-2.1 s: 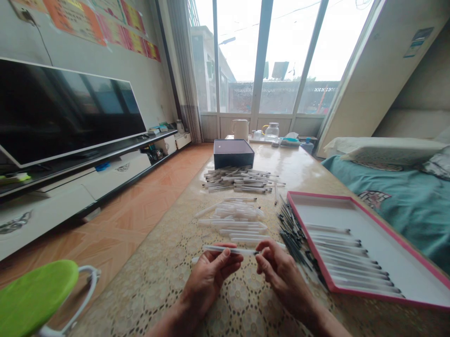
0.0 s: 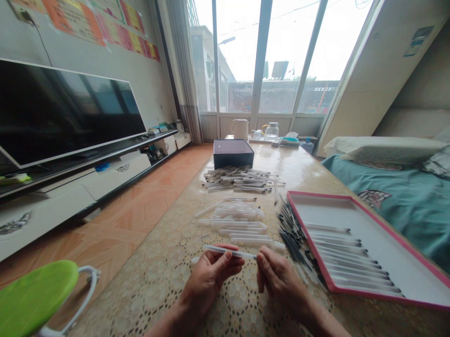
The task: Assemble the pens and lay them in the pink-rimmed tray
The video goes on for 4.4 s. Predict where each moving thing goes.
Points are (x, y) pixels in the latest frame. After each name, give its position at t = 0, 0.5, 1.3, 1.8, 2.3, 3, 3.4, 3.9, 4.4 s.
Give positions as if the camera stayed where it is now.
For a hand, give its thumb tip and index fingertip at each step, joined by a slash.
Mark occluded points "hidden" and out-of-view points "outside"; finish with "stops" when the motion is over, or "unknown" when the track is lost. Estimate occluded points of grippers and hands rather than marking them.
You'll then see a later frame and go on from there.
translucent white pen barrel: (232, 252) (231, 253) (272, 230) (283, 224) (294, 218) (253, 249) (250, 256) (247, 255) (248, 260)
translucent white pen barrel: hidden hidden (224, 250) (239, 222) hidden hidden hidden hidden hidden
clear pen cap: (279, 245) (279, 245) (279, 245) (279, 245) (280, 244) (228, 243) (228, 247) (232, 251) hidden
left hand: (233, 253)/(235, 250) (237, 255)/(240, 252) (213, 256)/(215, 258) (233, 230)/(237, 229) (279, 247)/(280, 244) (228, 240)/(226, 239) (227, 240)/(225, 244) (237, 247)/(235, 250) (240, 252)/(239, 255)
right hand: (256, 256)/(261, 277) (255, 257)/(250, 263) (281, 245)/(276, 252) unknown

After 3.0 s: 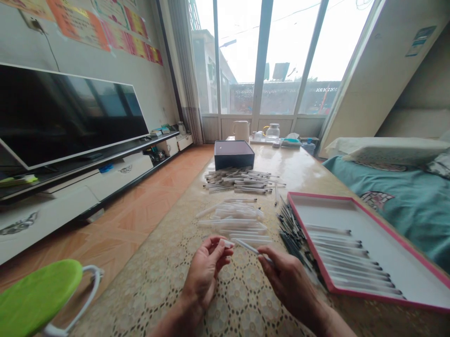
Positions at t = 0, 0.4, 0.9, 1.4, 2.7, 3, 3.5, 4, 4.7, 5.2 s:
translucent white pen barrel: (252, 249) (248, 255) (246, 254) (247, 259) (331, 229) (331, 228) (327, 228) stops
translucent white pen barrel: hidden hidden hidden hidden (252, 242) (252, 242) (250, 242) (242, 242) (227, 245) (216, 238)
thin black ink refill: hidden hidden hidden hidden hidden hidden hidden hidden (284, 215) (264, 241)
left hand: (228, 240)/(226, 239) (227, 240)/(225, 245) (237, 247)/(234, 250) (239, 252)/(239, 255) (228, 237)/(229, 237) (227, 237)/(230, 238) (237, 246)/(235, 246) (245, 252)/(246, 246) (234, 243)/(232, 242) (218, 235)/(220, 237)
right hand: (264, 259)/(256, 259) (259, 265)/(255, 264) (258, 263)/(260, 270) (256, 265)/(262, 282) (355, 234)/(346, 230) (357, 236)/(350, 228) (271, 244)/(267, 244) (266, 253)/(263, 254) (290, 219)/(287, 223) (269, 246)/(265, 249)

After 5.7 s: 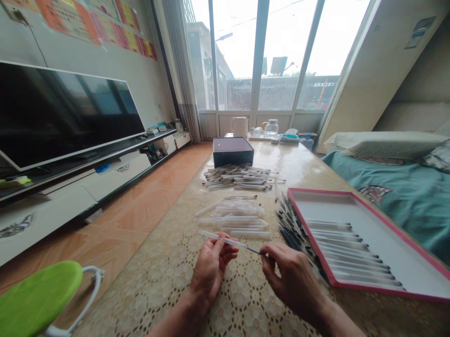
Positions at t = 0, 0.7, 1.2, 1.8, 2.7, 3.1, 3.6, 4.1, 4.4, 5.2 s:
translucent white pen barrel: (224, 240) (226, 238) (231, 240) (237, 242) (241, 246) (241, 245) (240, 244) (241, 245) stops
left hand: (226, 235)/(226, 238) (226, 238)/(229, 235) (233, 238)/(235, 238) (239, 239)/(239, 239) (242, 244)/(244, 244) (243, 244)/(243, 244) (243, 244)/(243, 244) (243, 245)/(244, 245) (243, 244)/(244, 245) (246, 248)/(249, 247)
right hand: (264, 257)/(262, 260) (286, 220)/(284, 224) (278, 216)/(276, 216) (265, 253)/(264, 254) (268, 248)/(268, 269) (267, 251)/(267, 270) (266, 253)/(265, 263) (266, 254)/(266, 264) (266, 254)/(265, 263) (266, 255)/(267, 272)

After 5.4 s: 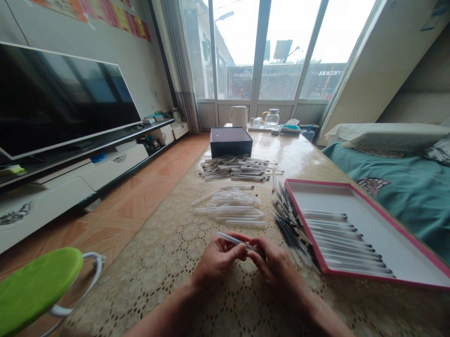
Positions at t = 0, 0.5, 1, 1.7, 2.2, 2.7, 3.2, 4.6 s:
translucent white pen barrel: (237, 242) (256, 224) (263, 225) (248, 246) (246, 243) (244, 246) (248, 252) hidden
left hand: (246, 244)/(247, 235) (236, 216)/(241, 210) (238, 203)/(242, 203) (230, 232)/(228, 234) (231, 233)/(229, 237) (235, 238)/(234, 243) (239, 244)/(238, 246) (236, 234)/(236, 234)
right hand: (253, 251)/(248, 251) (266, 238)/(262, 245) (273, 237)/(269, 243) (259, 256)/(255, 257) (260, 255)/(256, 257) (257, 255)/(259, 263) (255, 258)/(262, 272) (311, 206)/(305, 205)

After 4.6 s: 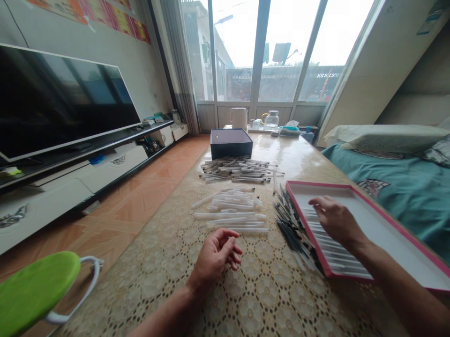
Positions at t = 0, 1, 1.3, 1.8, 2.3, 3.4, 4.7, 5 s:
translucent white pen barrel: (248, 230) (229, 237) (228, 236) (216, 229) (216, 229) (225, 231) (229, 235) (231, 235)
thin black ink refill: hidden hidden (298, 225) (257, 242) (258, 245) hidden hidden hidden
left hand: (239, 237)/(238, 237) (232, 233)/(236, 237) (231, 231)/(234, 236) (217, 225)/(221, 228) (216, 225)/(221, 227) (224, 231)/(229, 230) (235, 232)/(236, 232) (235, 234)/(238, 234)
right hand: (314, 208)/(307, 207) (293, 227)/(287, 228) (304, 229)/(299, 229) (274, 255)/(271, 257) (275, 258)/(273, 258) (293, 230)/(290, 231) (258, 245)/(258, 244) (257, 245)/(257, 244)

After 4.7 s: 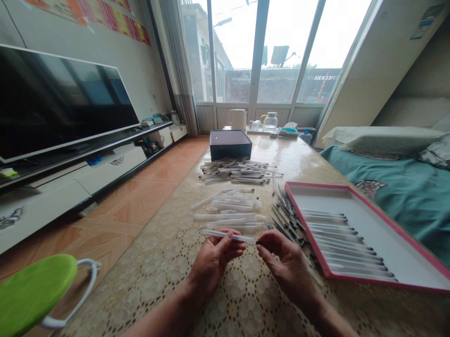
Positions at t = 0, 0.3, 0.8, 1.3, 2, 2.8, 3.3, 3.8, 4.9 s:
translucent white pen barrel: (229, 236) (231, 237) (231, 236) (232, 238) (233, 238) (232, 239) (237, 242) (257, 229) (249, 249)
left hand: (235, 233)/(236, 234) (235, 235)/(238, 235) (236, 236)/(240, 236) (237, 237)/(241, 237) (237, 238)/(242, 238) (238, 238)/(242, 239) (246, 247)/(242, 235) (220, 212)/(222, 213) (231, 240)/(230, 240)
right hand: (258, 246)/(258, 245) (257, 246)/(256, 246) (260, 242)/(257, 252) (259, 246)/(258, 254) (258, 247)/(256, 252) (259, 247)/(258, 258) (255, 255)/(248, 252) (266, 245)/(262, 248) (264, 260)/(263, 264)

